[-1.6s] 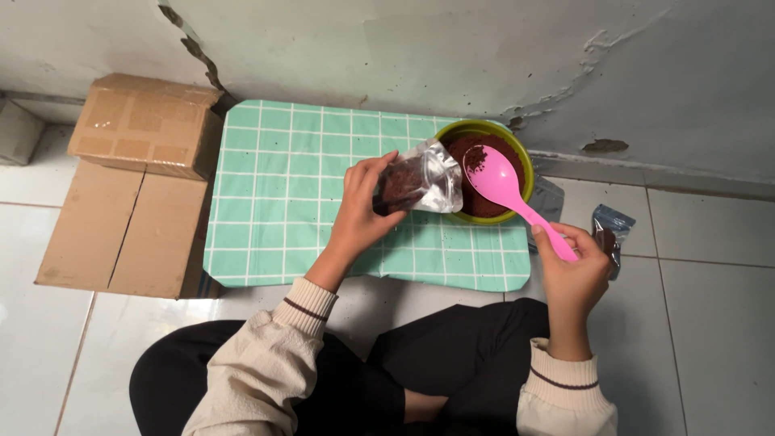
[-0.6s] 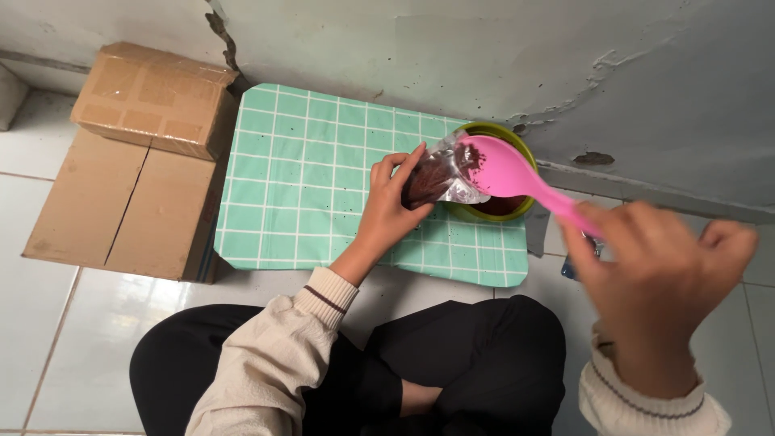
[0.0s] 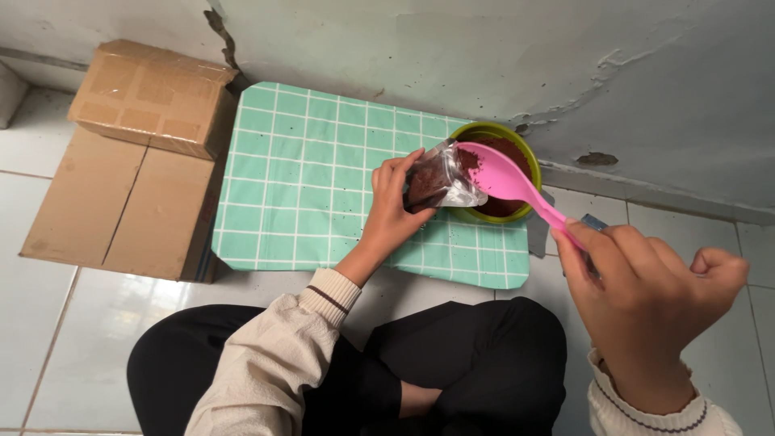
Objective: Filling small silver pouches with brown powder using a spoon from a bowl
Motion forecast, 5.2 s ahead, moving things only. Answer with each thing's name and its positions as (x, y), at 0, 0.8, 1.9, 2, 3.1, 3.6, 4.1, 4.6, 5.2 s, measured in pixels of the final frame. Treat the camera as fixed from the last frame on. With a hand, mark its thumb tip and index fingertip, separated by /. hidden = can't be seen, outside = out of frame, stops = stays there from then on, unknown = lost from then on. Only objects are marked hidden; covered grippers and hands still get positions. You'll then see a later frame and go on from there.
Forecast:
pink plastic spoon: (523, 189) (538, 181) (508, 183) (507, 186) (543, 181) (520, 177) (553, 178) (522, 189) (510, 180)
silver foil pouch: (441, 179) (437, 164) (425, 155) (424, 155) (435, 161) (435, 164) (441, 164) (423, 145) (424, 145)
left hand: (432, 206)/(421, 151) (418, 199)/(408, 143) (401, 189)/(398, 128) (401, 191)/(399, 129) (408, 191)/(409, 136) (417, 194)/(412, 138) (420, 196)/(413, 140) (405, 179)/(394, 121) (405, 179)/(394, 120)
right hand: (572, 207)/(582, 246) (569, 200)/(585, 200) (528, 216)/(543, 213) (526, 218)/(541, 215) (570, 216)/(591, 215) (560, 208)/(565, 227) (584, 217)/(610, 216) (553, 205)/(569, 208) (537, 191)/(553, 196)

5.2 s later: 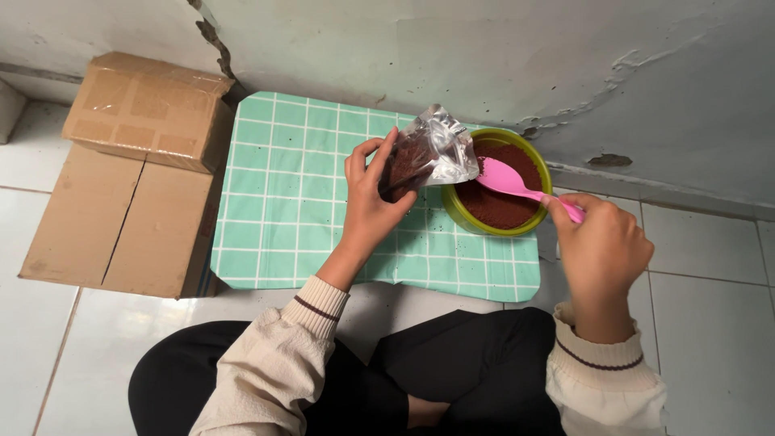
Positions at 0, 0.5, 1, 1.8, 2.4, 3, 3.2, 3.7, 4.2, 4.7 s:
pink plastic spoon: (518, 188) (512, 186) (528, 206) (570, 207) (548, 208) (558, 193) (539, 185) (524, 177) (522, 189) (567, 196)
silver foil pouch: (427, 155) (436, 162) (429, 194) (436, 185) (435, 203) (433, 185) (419, 176) (424, 181) (429, 187) (437, 189)
left hand: (408, 190)/(395, 130) (414, 201)/(405, 135) (407, 233)/(403, 169) (405, 217)/(413, 160) (412, 229)/(416, 175) (409, 217)/(406, 158) (396, 211)/(392, 150) (400, 214)/(398, 152) (403, 219)/(405, 160) (413, 220)/(411, 162)
right hand: (547, 199)/(565, 203) (534, 208)/(548, 208) (547, 234)/(562, 232) (607, 229)/(624, 217) (585, 216)/(603, 202) (593, 209)/(616, 201) (571, 202)/(587, 194) (550, 192)/(563, 189) (552, 209)/(563, 209) (605, 227)/(619, 223)

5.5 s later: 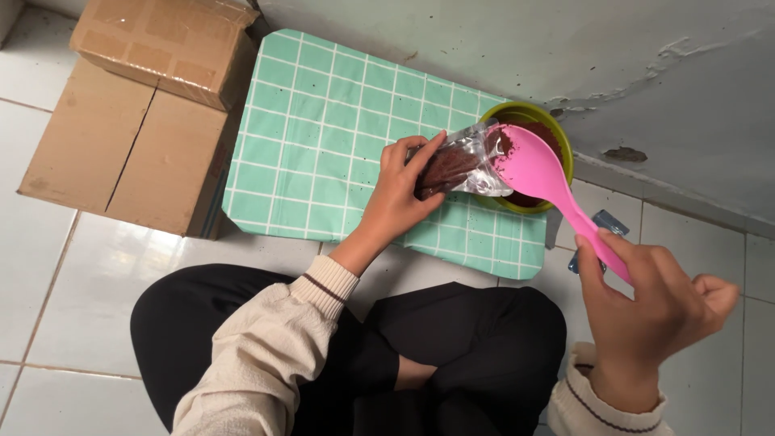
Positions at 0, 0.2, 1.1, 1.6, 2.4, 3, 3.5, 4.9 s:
pink plastic spoon: (557, 194) (587, 194) (559, 174) (560, 178) (591, 181) (561, 185) (598, 183) (543, 181)
left hand: (438, 192)/(443, 135) (441, 192)/(444, 134) (432, 191)/(438, 134) (426, 186)/(431, 126) (439, 188)/(439, 130) (446, 189)/(444, 134) (448, 186)/(437, 134) (436, 183)/(428, 124)
right hand: (598, 221)/(608, 235) (623, 233)/(646, 227) (580, 193)/(593, 191) (586, 203)/(601, 199) (624, 217)/(644, 210) (595, 218)/(607, 226) (635, 226)/(662, 220) (570, 214)/(582, 214)

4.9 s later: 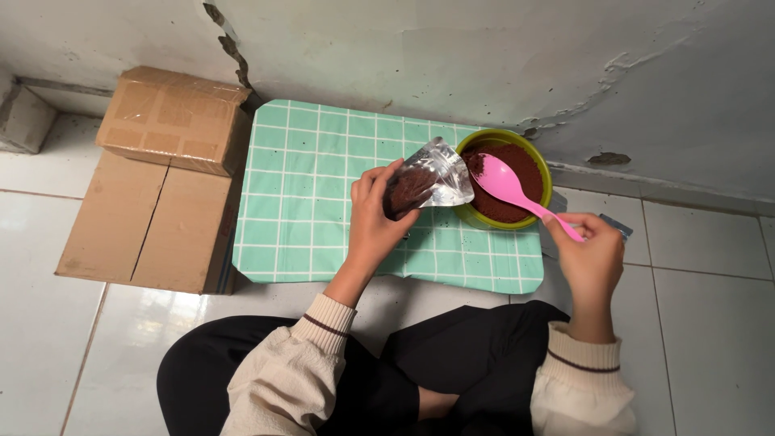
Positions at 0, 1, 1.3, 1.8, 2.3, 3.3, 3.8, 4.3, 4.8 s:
pink plastic spoon: (517, 195) (540, 205) (536, 200) (519, 204) (561, 203) (521, 180) (527, 202) (553, 199) (547, 204)
silver foil pouch: (429, 180) (434, 190) (435, 188) (435, 192) (436, 188) (442, 192) (442, 191) (434, 184) (434, 186)
left hand: (417, 211)/(400, 161) (420, 217)/(412, 166) (422, 217)/(414, 166) (429, 217)/(415, 171) (430, 214)/(411, 170) (428, 220)/(416, 172) (429, 219)/(416, 171) (422, 214)/(409, 163) (421, 213)/(412, 164)
right hand: (547, 222)/(559, 219) (575, 237)/(592, 228) (576, 224)/(593, 228) (560, 231)/(571, 249) (598, 228)/(616, 227) (542, 191)/(562, 193) (553, 224)/(565, 224) (584, 230)/(599, 224) (583, 231)/(601, 220)

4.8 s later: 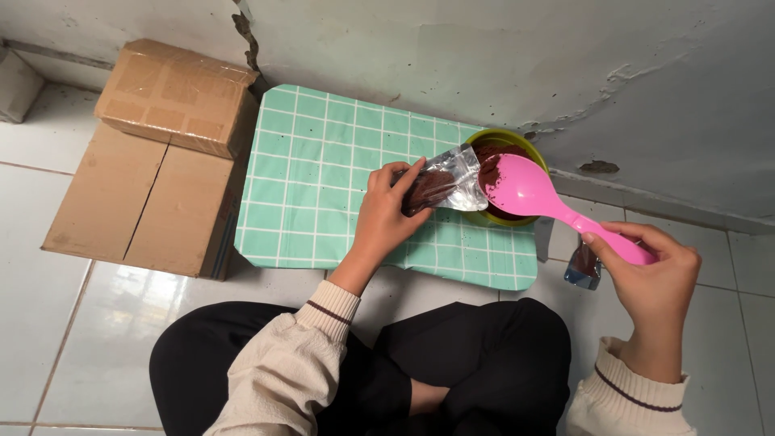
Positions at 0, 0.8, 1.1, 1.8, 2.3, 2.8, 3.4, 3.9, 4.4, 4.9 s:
pink plastic spoon: (553, 206) (544, 200) (583, 196) (541, 183) (530, 190) (536, 192) (555, 197) (553, 199) (526, 201) (529, 208)
right hand: (587, 233)/(604, 224) (592, 214)/(604, 224) (617, 218)/(642, 211) (566, 203)/(575, 202) (553, 208)/(569, 206) (562, 211)/(571, 212) (589, 226)/(601, 223) (583, 228)/(601, 224) (563, 226)/(572, 241) (558, 253)/(574, 247)

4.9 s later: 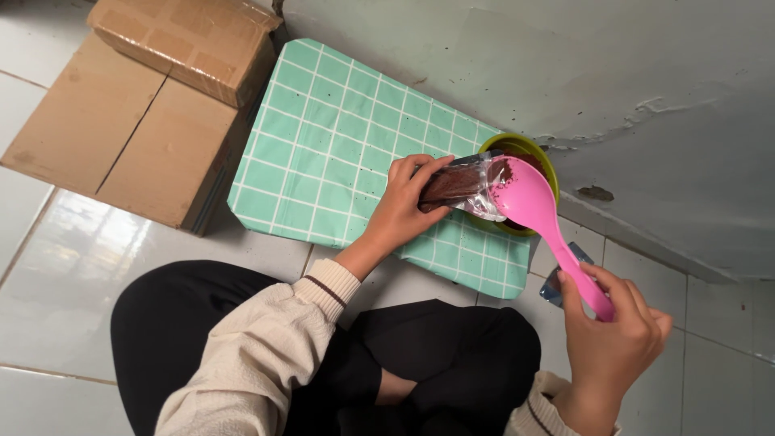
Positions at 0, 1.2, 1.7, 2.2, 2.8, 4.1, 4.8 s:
pink plastic spoon: (545, 224) (564, 205) (557, 202) (548, 207) (551, 214) (578, 218) (559, 212)
right hand: (564, 274)/(583, 272) (584, 232)/(597, 225) (583, 220)/(588, 216) (577, 233)/(590, 223) (574, 244)/(587, 235) (606, 250)/(631, 243) (589, 241)/(596, 252)

